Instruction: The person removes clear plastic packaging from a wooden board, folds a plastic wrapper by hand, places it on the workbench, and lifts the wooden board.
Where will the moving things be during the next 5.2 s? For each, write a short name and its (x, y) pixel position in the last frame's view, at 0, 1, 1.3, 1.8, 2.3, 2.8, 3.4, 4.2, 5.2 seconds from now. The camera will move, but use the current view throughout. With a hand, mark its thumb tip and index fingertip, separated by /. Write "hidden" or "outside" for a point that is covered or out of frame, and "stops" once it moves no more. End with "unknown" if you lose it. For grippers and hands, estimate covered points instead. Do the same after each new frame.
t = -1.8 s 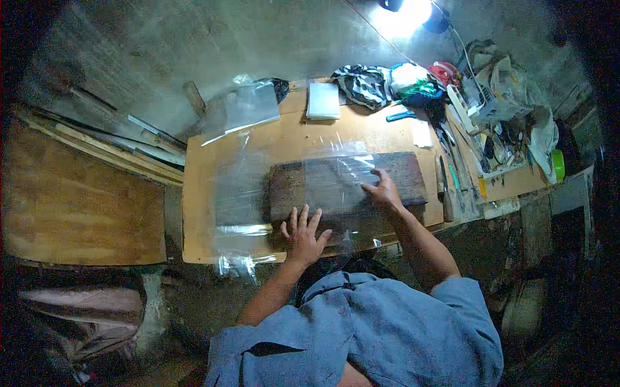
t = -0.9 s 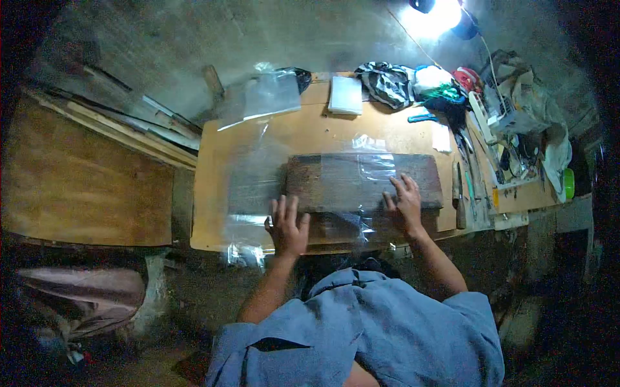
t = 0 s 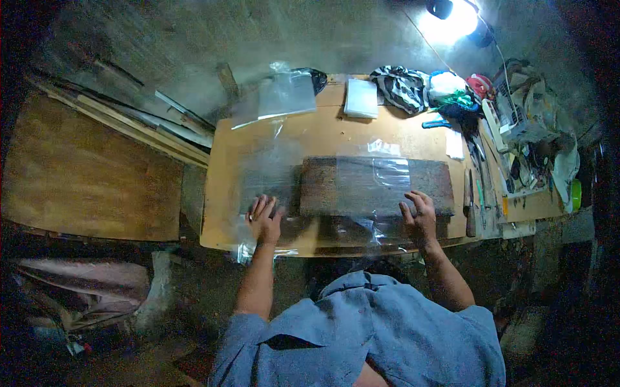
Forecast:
clear plastic sheet: (271, 193) (293, 202) (300, 205) (347, 190) (377, 182) (374, 195) (372, 201) hidden hidden
left hand: (282, 210)/(273, 197) (299, 233)/(297, 227) (322, 247)/(316, 235) (327, 210)/(334, 203) (334, 149)/(342, 152) (352, 217)/(348, 212) (348, 230)/(343, 225) (275, 217)/(263, 199) (261, 215)/(259, 209)
right hand: (404, 205)/(409, 195) (330, 200)/(321, 211) (337, 204)/(331, 203) (415, 168)/(409, 166) (414, 182)/(410, 173) (404, 214)/(407, 205) (403, 225)/(417, 211) (412, 241)/(425, 230) (322, 224)/(326, 221)

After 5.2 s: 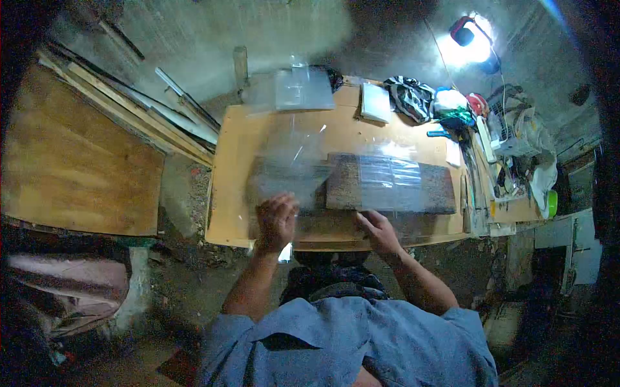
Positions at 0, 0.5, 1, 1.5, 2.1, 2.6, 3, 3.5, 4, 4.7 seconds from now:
clear plastic sheet: (295, 182) (300, 190) (380, 188) (391, 192) (391, 193) hidden hidden hidden hidden hidden
left hand: (296, 207)/(295, 201) (319, 238)/(314, 223) (351, 207)/(353, 200) (369, 210)/(359, 198) (360, 224)/(350, 210) (306, 208)/(302, 193) (305, 201)/(302, 194) (315, 211)/(315, 205) (304, 196)/(302, 191) (310, 207)/(311, 198)
right hand: (358, 217)/(359, 215) (335, 199)/(333, 186) (419, 181)/(426, 152) (410, 214)/(417, 201) (420, 213)/(432, 199) (434, 218)/(443, 209) (426, 216)/(435, 207) (416, 214)/(424, 204) (399, 213)/(404, 202) (311, 182)/(315, 186)

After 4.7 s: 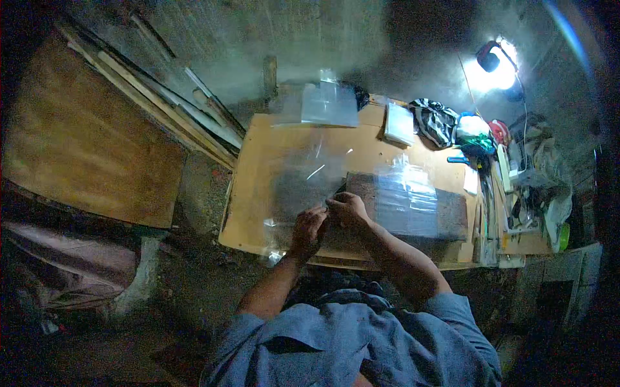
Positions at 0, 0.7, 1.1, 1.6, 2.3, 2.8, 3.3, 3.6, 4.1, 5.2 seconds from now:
clear plastic sheet: (308, 189) (337, 198) (401, 208) (402, 215) hidden hidden hidden hidden hidden hidden
clear plastic sheet: hidden hidden hidden hidden (309, 195) (311, 193) (319, 201) (368, 206) (403, 218) hidden
left hand: (324, 222)/(326, 214) (308, 218)/(299, 200) (309, 218)/(299, 199) (307, 223)/(302, 206) (300, 213)/(300, 210) (315, 227)/(315, 222) (318, 227)/(303, 209) (336, 218)/(333, 207) (379, 236)/(376, 235) (315, 216)/(313, 207)
right hand: (328, 198)/(332, 203) (367, 193)/(366, 197) (430, 206)/(428, 206) (433, 218)/(437, 218) (413, 219)/(417, 216) (335, 210)/(336, 216) (352, 212)/(347, 189) (408, 208)/(407, 188) (424, 233)/(433, 221) (434, 234)/(443, 224)

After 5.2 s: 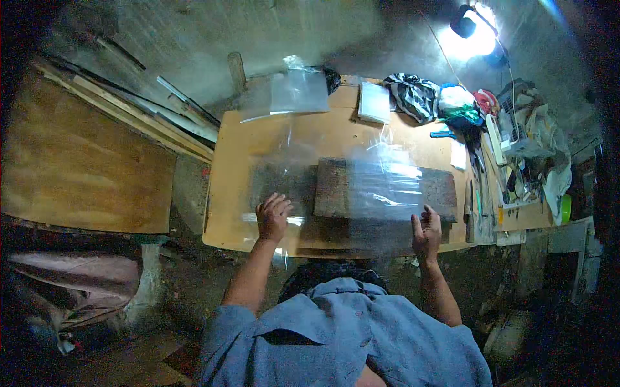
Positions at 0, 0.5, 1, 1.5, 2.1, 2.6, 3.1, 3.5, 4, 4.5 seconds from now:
clear plastic sheet: hidden hidden (282, 186) (290, 193) (357, 199) (384, 201) (384, 203) hidden hidden hidden
left hand: (290, 208)/(288, 198) (295, 208)/(291, 197) (277, 197)/(277, 196) (312, 224)/(311, 218) (326, 207)/(333, 207) (356, 207)/(352, 204) (352, 224)/(346, 217) (305, 225)/(295, 204) (289, 218)/(291, 210) (278, 206)/(277, 204)
right hand: (416, 217)/(426, 206) (395, 215)/(406, 201) (377, 214)/(385, 202) (315, 207)/(314, 198) (397, 189)/(398, 165) (411, 214)/(418, 201) (412, 216)/(425, 202) (419, 217)/(433, 205) (405, 219)/(417, 205) (364, 213)/(367, 208)

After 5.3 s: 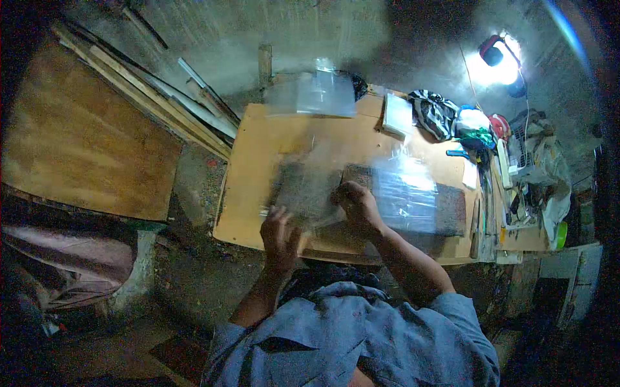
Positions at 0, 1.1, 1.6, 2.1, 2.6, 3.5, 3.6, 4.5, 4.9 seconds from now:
clear plastic sheet: (310, 193) (402, 209) (400, 211) hidden hidden hidden hidden hidden hidden
clear plastic sheet: hidden hidden hidden (305, 190) (305, 193) (303, 195) (304, 194) (325, 199) (396, 205)
left hand: (301, 229)/(288, 212) (378, 218)/(376, 216) (354, 226)/(347, 217) (307, 219)/(307, 205) (304, 217)/(305, 212) (271, 197)/(259, 193) (268, 192)/(264, 195) (283, 198)/(287, 200) (359, 210)/(358, 213)
right hand: (337, 193)/(334, 196) (429, 214)/(430, 208) (429, 224)/(442, 214) (419, 237)/(430, 222) (412, 225)/(422, 214) (338, 229)/(339, 229) (343, 231)/(343, 230) (364, 200)/(358, 188) (432, 214)/(435, 197)

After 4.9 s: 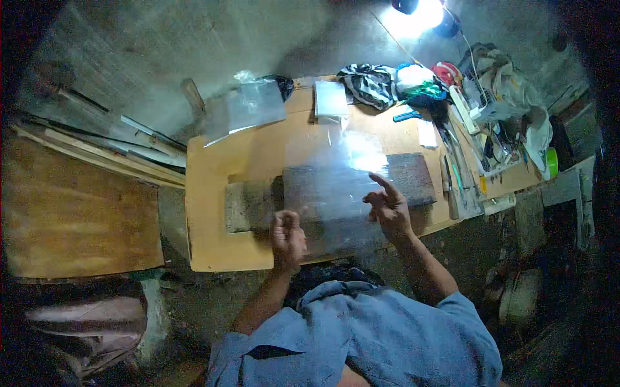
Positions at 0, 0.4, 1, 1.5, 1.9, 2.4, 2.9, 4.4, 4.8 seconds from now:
stack of clear plastic sheets: (354, 189) (354, 189) (354, 189) (355, 190) (354, 188) (365, 196) (373, 201) (351, 234) (344, 215)
clear plastic sheet: (327, 198) (352, 193) hidden hidden hidden hidden hidden hidden hidden
left hand: (292, 215)/(294, 217) (328, 222)/(324, 223) (333, 229)/(307, 218) (331, 218)/(313, 217) (333, 217)/(315, 213) (330, 221)/(321, 222) (347, 222)/(347, 218) (284, 252)/(279, 239) (294, 232)/(289, 215)
right hand: (370, 196)/(371, 176) (385, 201)/(389, 190) (397, 215)/(412, 207) (392, 211)/(401, 208) (388, 214)/(390, 218) (399, 228)/(405, 224) (407, 239)/(407, 237) (395, 227)/(378, 214) (402, 184)/(387, 177)

